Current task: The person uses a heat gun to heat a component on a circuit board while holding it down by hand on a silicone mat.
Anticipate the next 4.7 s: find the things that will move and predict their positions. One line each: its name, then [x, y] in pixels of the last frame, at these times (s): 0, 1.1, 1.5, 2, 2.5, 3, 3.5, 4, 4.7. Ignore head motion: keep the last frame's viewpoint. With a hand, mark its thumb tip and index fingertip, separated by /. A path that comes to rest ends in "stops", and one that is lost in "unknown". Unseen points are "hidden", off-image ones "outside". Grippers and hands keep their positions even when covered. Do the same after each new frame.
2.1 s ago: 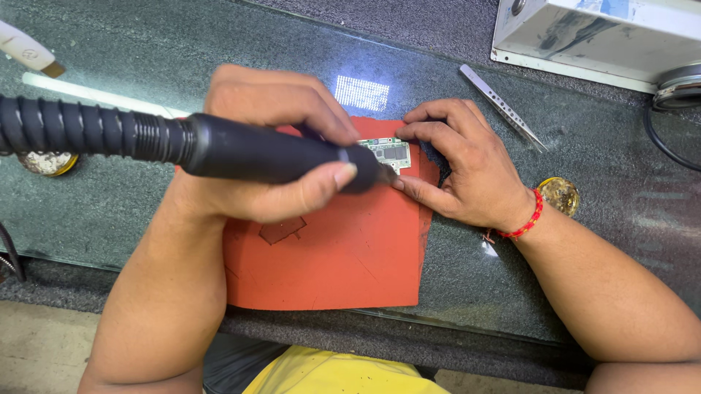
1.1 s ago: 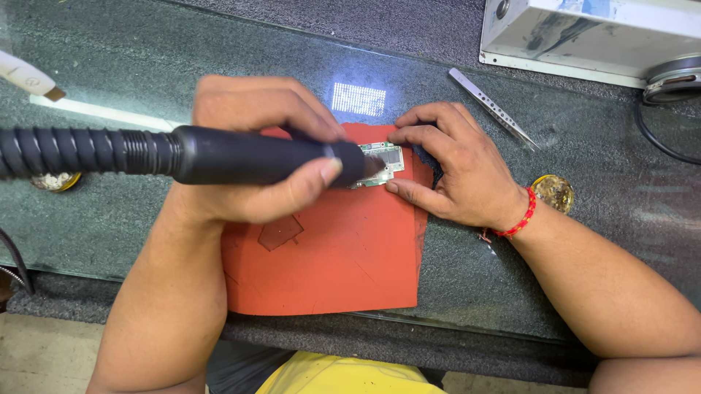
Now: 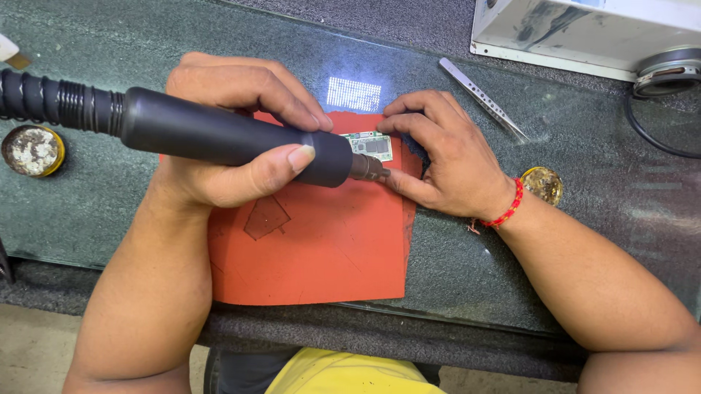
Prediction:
black heat gun with ribbed hose: [243, 141] [254, 146] [254, 145] [251, 153] [246, 150] [254, 151] [251, 148] [251, 147] [252, 140]
left hand: [301, 155]/[302, 128] [313, 142]/[298, 125] [310, 161]/[307, 134] [310, 160]/[304, 136] [305, 162]/[305, 134] [317, 154]/[302, 133] [310, 153]/[305, 125] [315, 152]/[303, 130] [322, 146]/[306, 123]
right hand: [386, 174]/[385, 128] [398, 172]/[391, 138] stops

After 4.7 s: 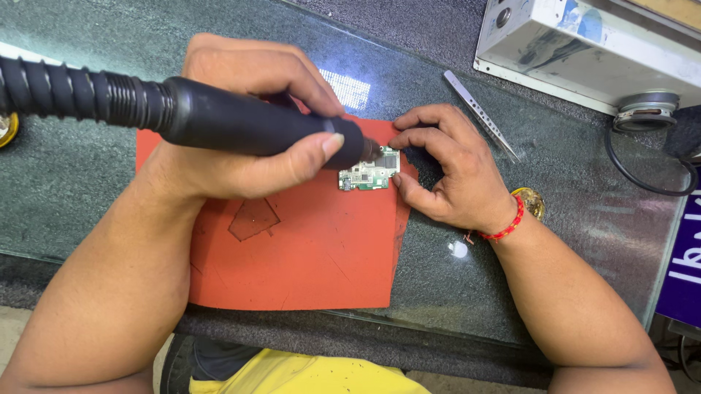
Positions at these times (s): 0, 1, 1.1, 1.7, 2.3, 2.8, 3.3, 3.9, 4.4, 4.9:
black heat gun with ribbed hose: [265, 128] [266, 130] [270, 145] [266, 132] [266, 133] [265, 133] [263, 130] [270, 148] stops
left hand: [343, 144]/[325, 116] [340, 145]/[326, 119] [336, 161]/[331, 132] [336, 154]/[326, 129] [336, 147]/[325, 120] [337, 145]/[323, 119] [335, 137]/[320, 112] [339, 162]/[333, 134] [340, 165]/[331, 139] [338, 168]/[330, 138]

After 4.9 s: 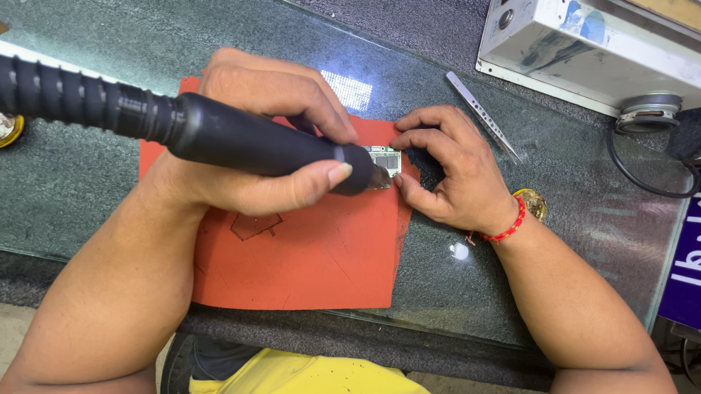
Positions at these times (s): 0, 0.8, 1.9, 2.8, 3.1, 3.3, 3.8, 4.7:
black heat gun with ribbed hose: [275, 149] [270, 148] [266, 132] [271, 142] [269, 143] [273, 144] [269, 137] [265, 130]
left hand: [341, 168]/[332, 138] [336, 172]/[331, 139] [340, 158]/[329, 133] [340, 159]/[334, 131] [332, 172]/[330, 141] [342, 158]/[330, 137] [338, 153]/[325, 130] [337, 155]/[328, 125]

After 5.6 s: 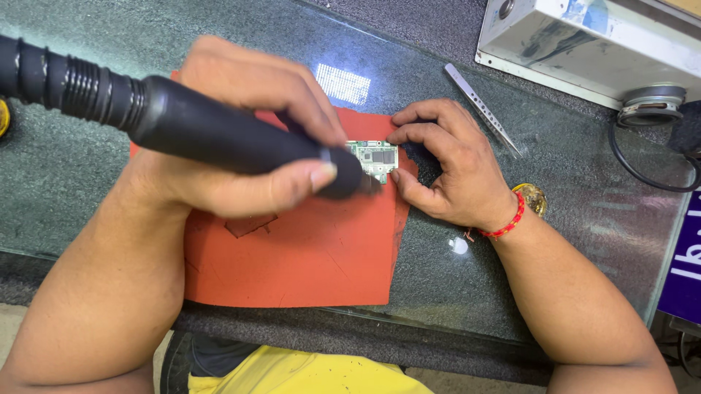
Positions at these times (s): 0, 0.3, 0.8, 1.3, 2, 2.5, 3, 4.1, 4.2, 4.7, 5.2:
black heat gun with ribbed hose: [250, 143] [243, 135] [240, 137] [232, 132] [248, 132] [259, 132] [265, 138] [254, 126] [265, 147] [262, 147] [265, 154]
left hand: [326, 164]/[313, 134] [327, 151]/[313, 120] [324, 138]/[313, 107] [325, 126]/[302, 98] [325, 149]/[320, 121] [337, 141]/[326, 115] [338, 156]/[334, 128] [326, 139]/[316, 109] [341, 154]/[331, 124] [338, 153]/[322, 124] [332, 169]/[323, 139]

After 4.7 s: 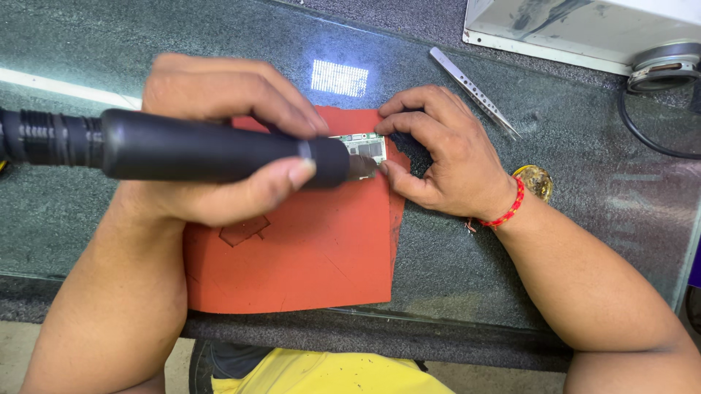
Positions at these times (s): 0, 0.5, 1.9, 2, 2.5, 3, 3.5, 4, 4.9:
black heat gun with ribbed hose: [231, 153] [234, 160] [231, 143] [230, 144] [232, 140] [235, 138] [223, 133] [233, 138] [233, 140]
left hand: [309, 152]/[293, 123] [304, 169]/[296, 139] [310, 160]/[304, 119] [305, 136]/[292, 105] [307, 140]/[297, 109] [311, 141]/[298, 112] [306, 140]/[296, 107] [310, 152]/[302, 116] [308, 139]/[294, 109]

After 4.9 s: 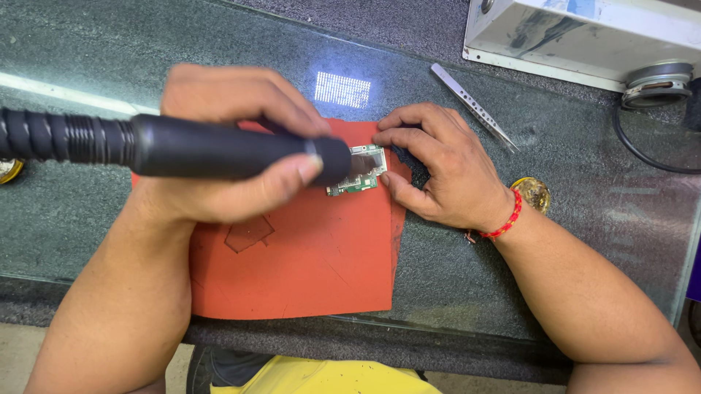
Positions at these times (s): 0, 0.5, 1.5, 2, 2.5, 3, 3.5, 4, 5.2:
black heat gun with ribbed hose: [245, 153] [244, 146] [243, 147] [237, 140] [239, 146] [242, 148] [243, 147] [249, 151] [250, 156]
left hand: [315, 153]/[303, 124] [306, 143]/[295, 116] [311, 152]/[296, 118] [305, 143]/[292, 113] [314, 151]/[301, 121] [319, 154]/[304, 125] [317, 154]/[302, 120] [324, 156]/[307, 126] [317, 176]/[310, 141]

